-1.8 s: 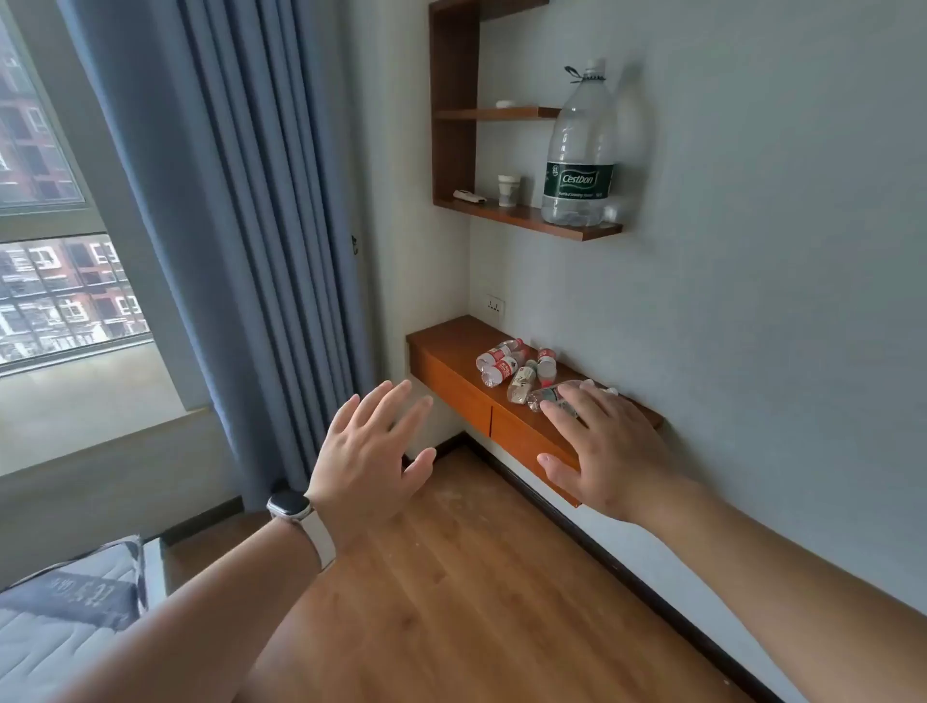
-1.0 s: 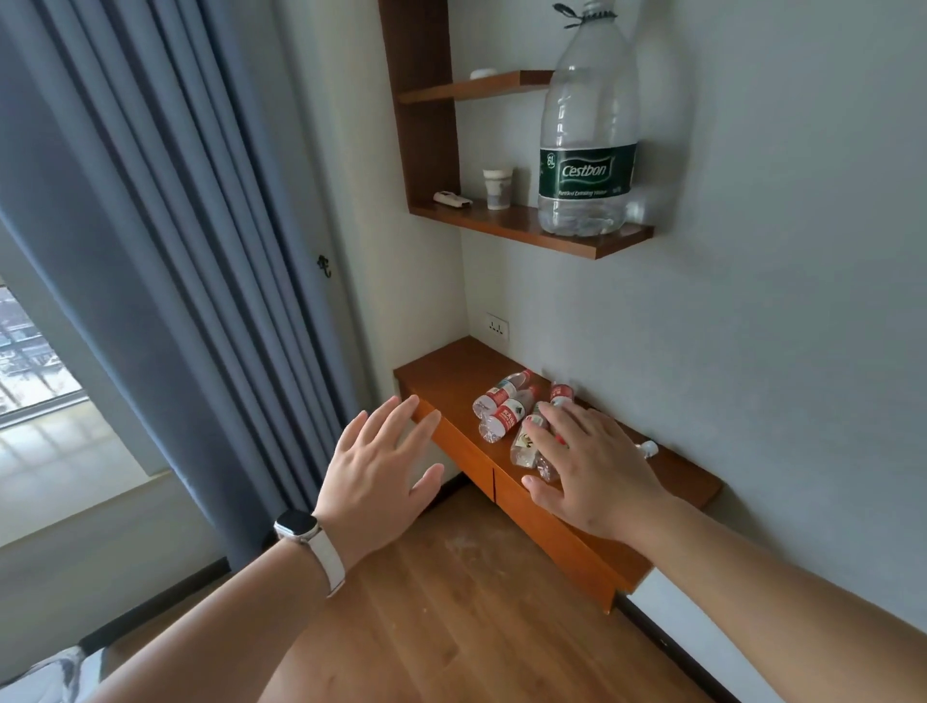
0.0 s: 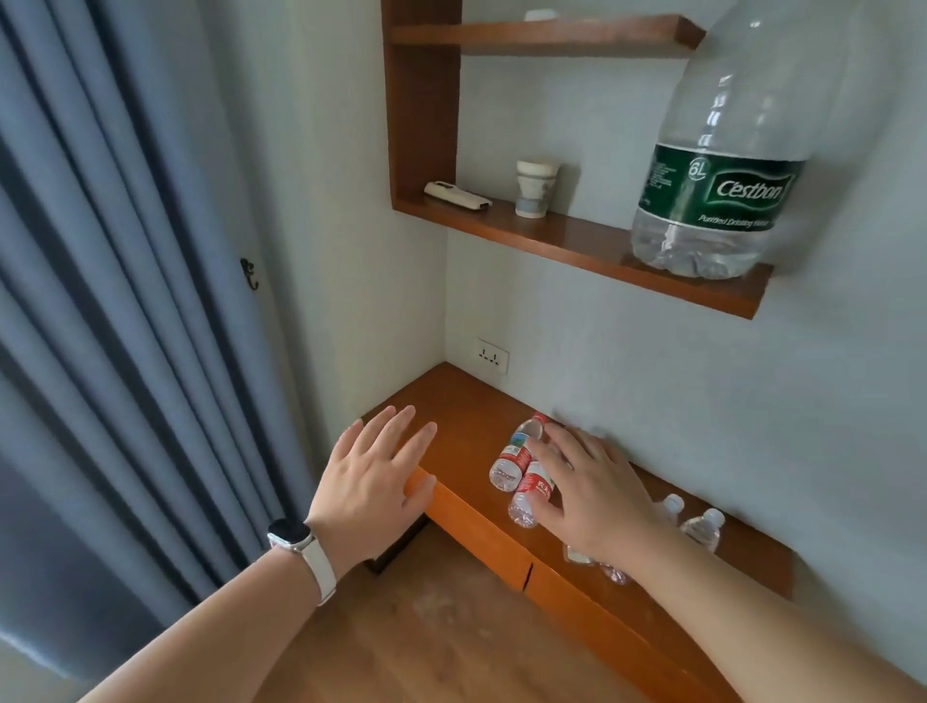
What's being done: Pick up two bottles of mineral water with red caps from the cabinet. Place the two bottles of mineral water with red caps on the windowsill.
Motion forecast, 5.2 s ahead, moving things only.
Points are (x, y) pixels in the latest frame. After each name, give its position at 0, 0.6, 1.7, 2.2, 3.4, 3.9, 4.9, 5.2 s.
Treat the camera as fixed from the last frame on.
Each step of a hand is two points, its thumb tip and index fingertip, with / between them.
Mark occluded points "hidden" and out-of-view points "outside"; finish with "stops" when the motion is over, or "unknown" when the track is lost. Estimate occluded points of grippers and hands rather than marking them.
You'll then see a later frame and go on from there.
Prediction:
red-capped water bottle: (517, 454) (517, 454) (522, 446) (520, 459) (492, 381) (414, 380) outside outside
red-capped water bottle: (533, 490) (533, 490) (539, 478) (539, 494) (537, 415) (470, 392) (43, 543) outside
left hand: (433, 476)/(425, 433) (488, 418)/(484, 393) (525, 439)/(521, 435) (529, 454)/(517, 448) (500, 386)/(492, 369) (432, 384)/(415, 367) outside outside
right hand: (527, 487)/(529, 439) (536, 449)/(549, 424) (530, 454)/(551, 457) (521, 467)/(557, 474) (523, 403)/(542, 394) (465, 390)/(471, 372) (18, 570)/outside outside

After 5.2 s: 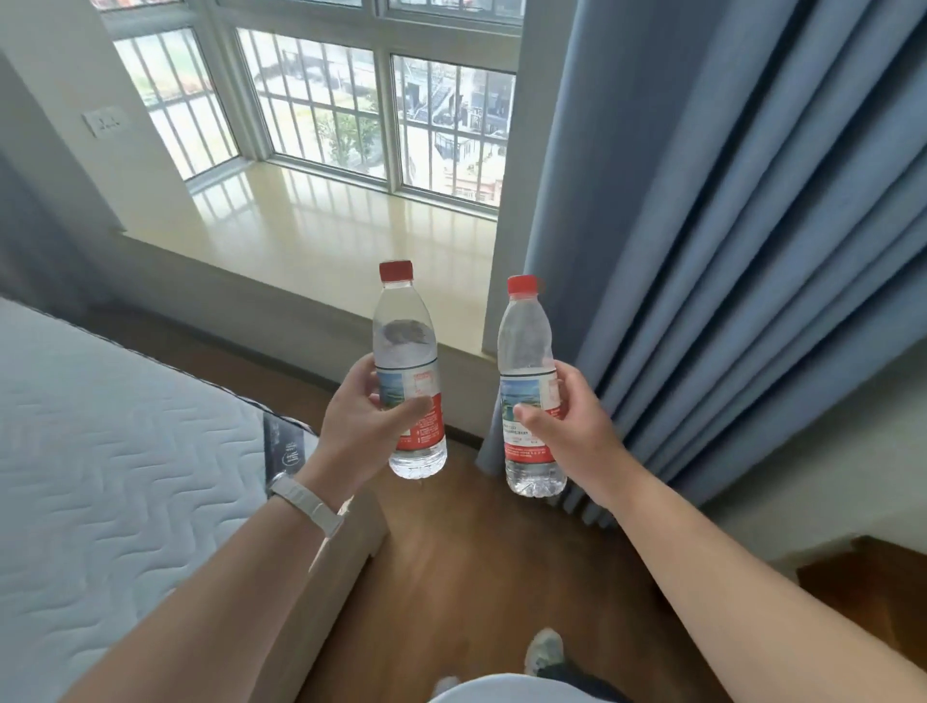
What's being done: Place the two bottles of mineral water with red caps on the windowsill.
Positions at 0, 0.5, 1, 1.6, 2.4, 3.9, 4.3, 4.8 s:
red-capped water bottle: (408, 375) (359, 314) (379, 222) (309, 198) (196, 173) (68, 123) (64, 121) (98, 120)
red-capped water bottle: (529, 388) (472, 306) (468, 217) (395, 185) (276, 142) (130, 94) (118, 87) (145, 95)
left hand: (428, 403)/(411, 362) (385, 334)/(359, 306) (400, 234)/(375, 218) (327, 208)/(308, 193) (212, 176)/(192, 170) (84, 126)/(65, 120) (76, 124)/(64, 118) (107, 124)/(98, 117)
right hand: (516, 409)/(527, 370) (460, 325)/(468, 294) (459, 233)/(464, 211) (390, 201)/(395, 181) (274, 154)/(276, 140) (126, 101)/(134, 99) (116, 95)/(129, 94) (150, 110)/(151, 96)

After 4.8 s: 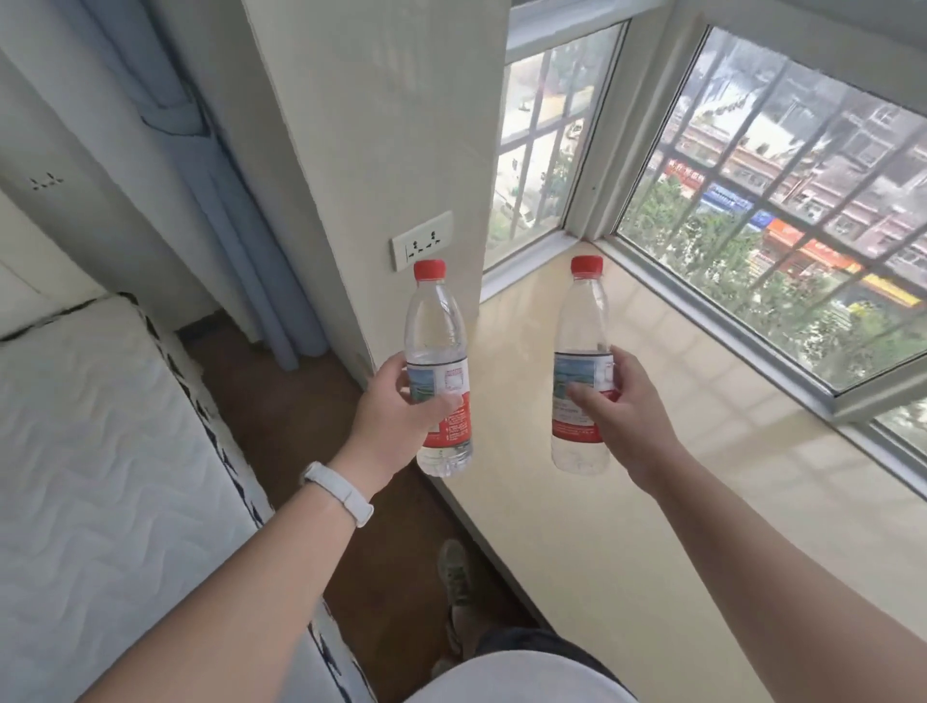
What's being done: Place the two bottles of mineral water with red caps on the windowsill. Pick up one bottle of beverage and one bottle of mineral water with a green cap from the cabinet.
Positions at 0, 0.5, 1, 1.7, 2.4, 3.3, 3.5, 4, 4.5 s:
red-capped water bottle: (437, 373) (488, 289) (526, 283) (527, 296) (502, 325) (512, 311) stops
red-capped water bottle: (582, 368) (609, 301) (619, 307) (594, 327) (557, 349) (552, 340) stops
left hand: (456, 398)/(439, 364) (503, 307)/(491, 279) (534, 297)/(527, 278) (532, 312)/(526, 291) (516, 338)/(501, 323) (501, 299)/(505, 272) (511, 301)/(516, 276) (548, 287)/(552, 265) (536, 272)/(547, 254)
right hand: (567, 388)/(586, 353) (593, 321)/(614, 292) (603, 326)/(627, 303) (571, 346)/(601, 336) (538, 355)/(569, 350) (571, 345)/(598, 331) (584, 335)/(603, 322) (619, 324)/(639, 299) (602, 318)/(632, 291)

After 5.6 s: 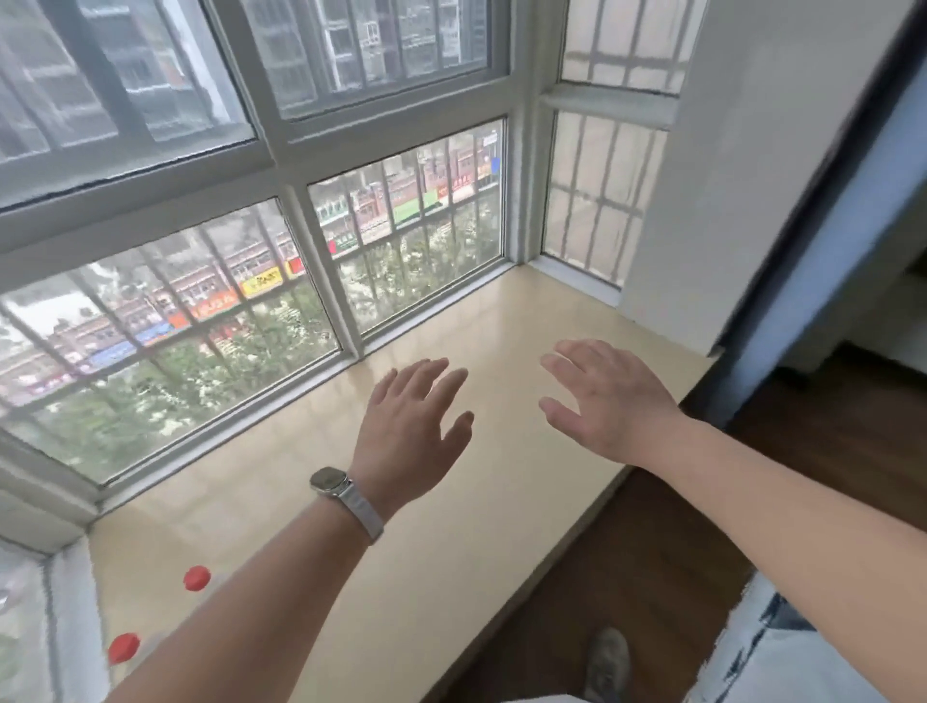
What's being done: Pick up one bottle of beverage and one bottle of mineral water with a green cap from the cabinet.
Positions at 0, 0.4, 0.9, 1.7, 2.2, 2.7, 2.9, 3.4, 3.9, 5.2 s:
left hand: (465, 415)/(456, 380) (652, 321)/(634, 298) (865, 284)/(848, 261) outside outside outside outside outside outside outside
right hand: (545, 401)/(548, 365) (734, 315)/(717, 295) outside outside outside outside outside outside outside outside

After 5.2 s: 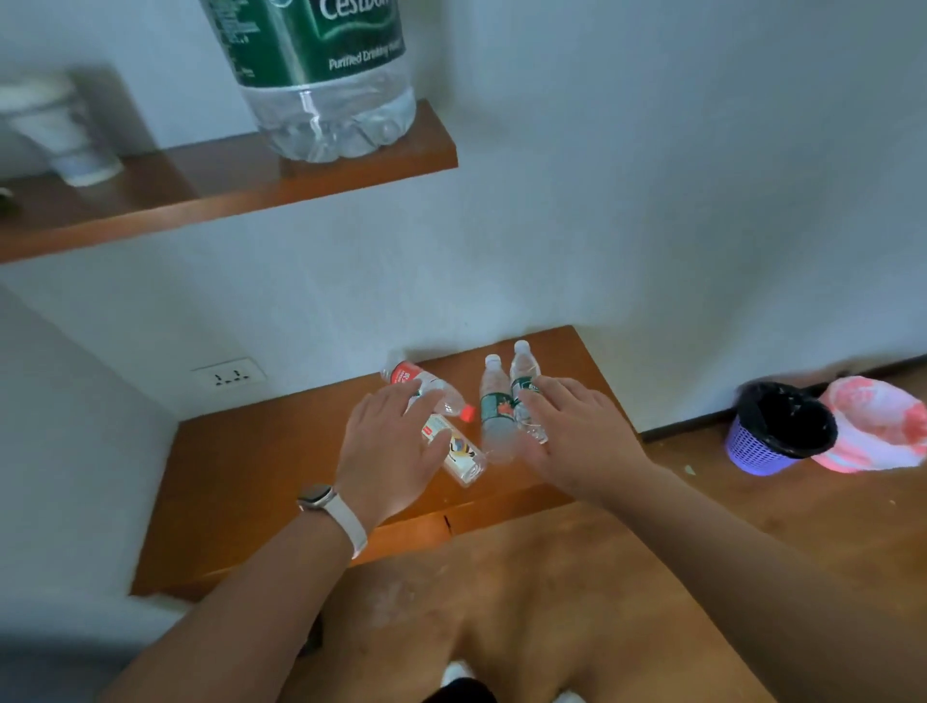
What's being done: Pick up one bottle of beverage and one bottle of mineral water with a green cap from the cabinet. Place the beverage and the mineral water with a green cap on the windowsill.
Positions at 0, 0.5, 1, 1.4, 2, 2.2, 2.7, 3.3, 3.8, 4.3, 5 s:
white-capped tea beverage bottle: (455, 449) (455, 449) (455, 449) (446, 443) (441, 451) (428, 450) (396, 430) (368, 411) (328, 523) outside hidden
green-labelled water bottle: (497, 409) (497, 409) (497, 409) (494, 409) (490, 425) (490, 422) (469, 399) (438, 374) (380, 427) (255, 700) outside
left hand: (449, 429)/(435, 394) (432, 405)/(420, 385) (438, 398)/(428, 385) (446, 419)/(415, 420) (450, 429)/(428, 443) (437, 429)/(415, 440) (405, 415)/(379, 415) (388, 394)/(339, 397) (359, 497)/(286, 519) outside unknown
right hand: (513, 427)/(517, 384) (494, 387)/(496, 356) (483, 378)/(485, 352) (481, 397)/(483, 374) (467, 413)/(485, 381) (466, 411)/(482, 381) (444, 394)/(453, 355) (430, 372)/(417, 327) (386, 431)/(347, 383) outside/(166, 686) unknown

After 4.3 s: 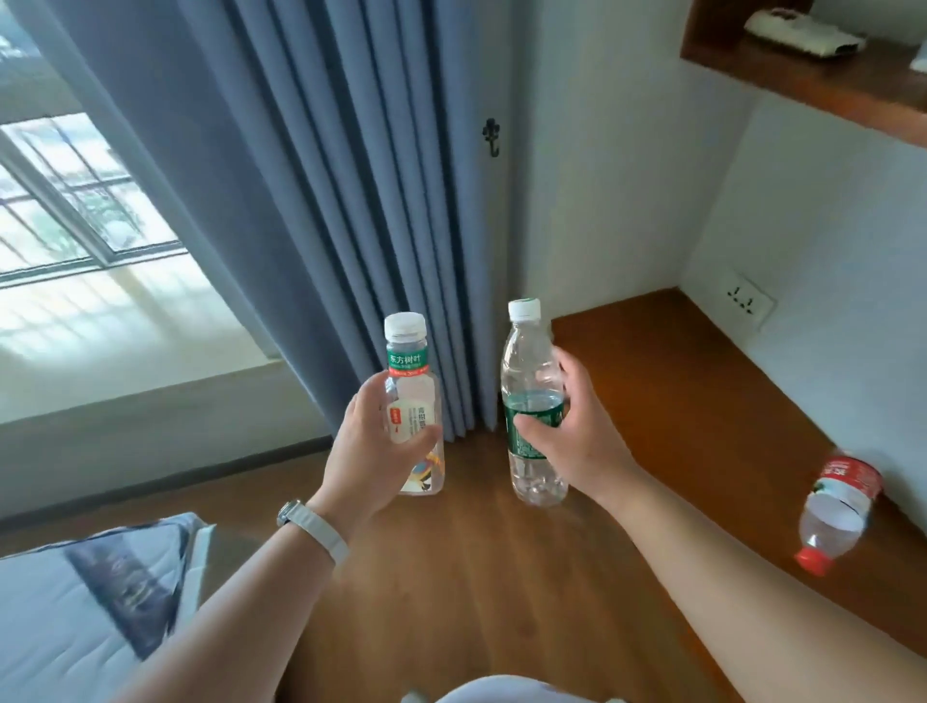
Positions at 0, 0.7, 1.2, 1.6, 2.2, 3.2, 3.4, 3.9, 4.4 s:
white-capped tea beverage bottle: (413, 407) (82, 463) (75, 396) (74, 316) outside outside outside outside outside
green-labelled water bottle: (535, 406) (225, 405) (185, 346) (173, 279) (81, 263) outside outside outside outside
left hand: (434, 429)/(400, 376) (97, 470)/(56, 438) (92, 395)/(46, 376) (90, 307)/(45, 298) outside outside outside outside outside
right hand: (514, 417)/(543, 348) (190, 426)/(203, 356) (160, 354)/(167, 300) (156, 283)/(150, 235) (60, 261)/(55, 225) outside outside outside outside

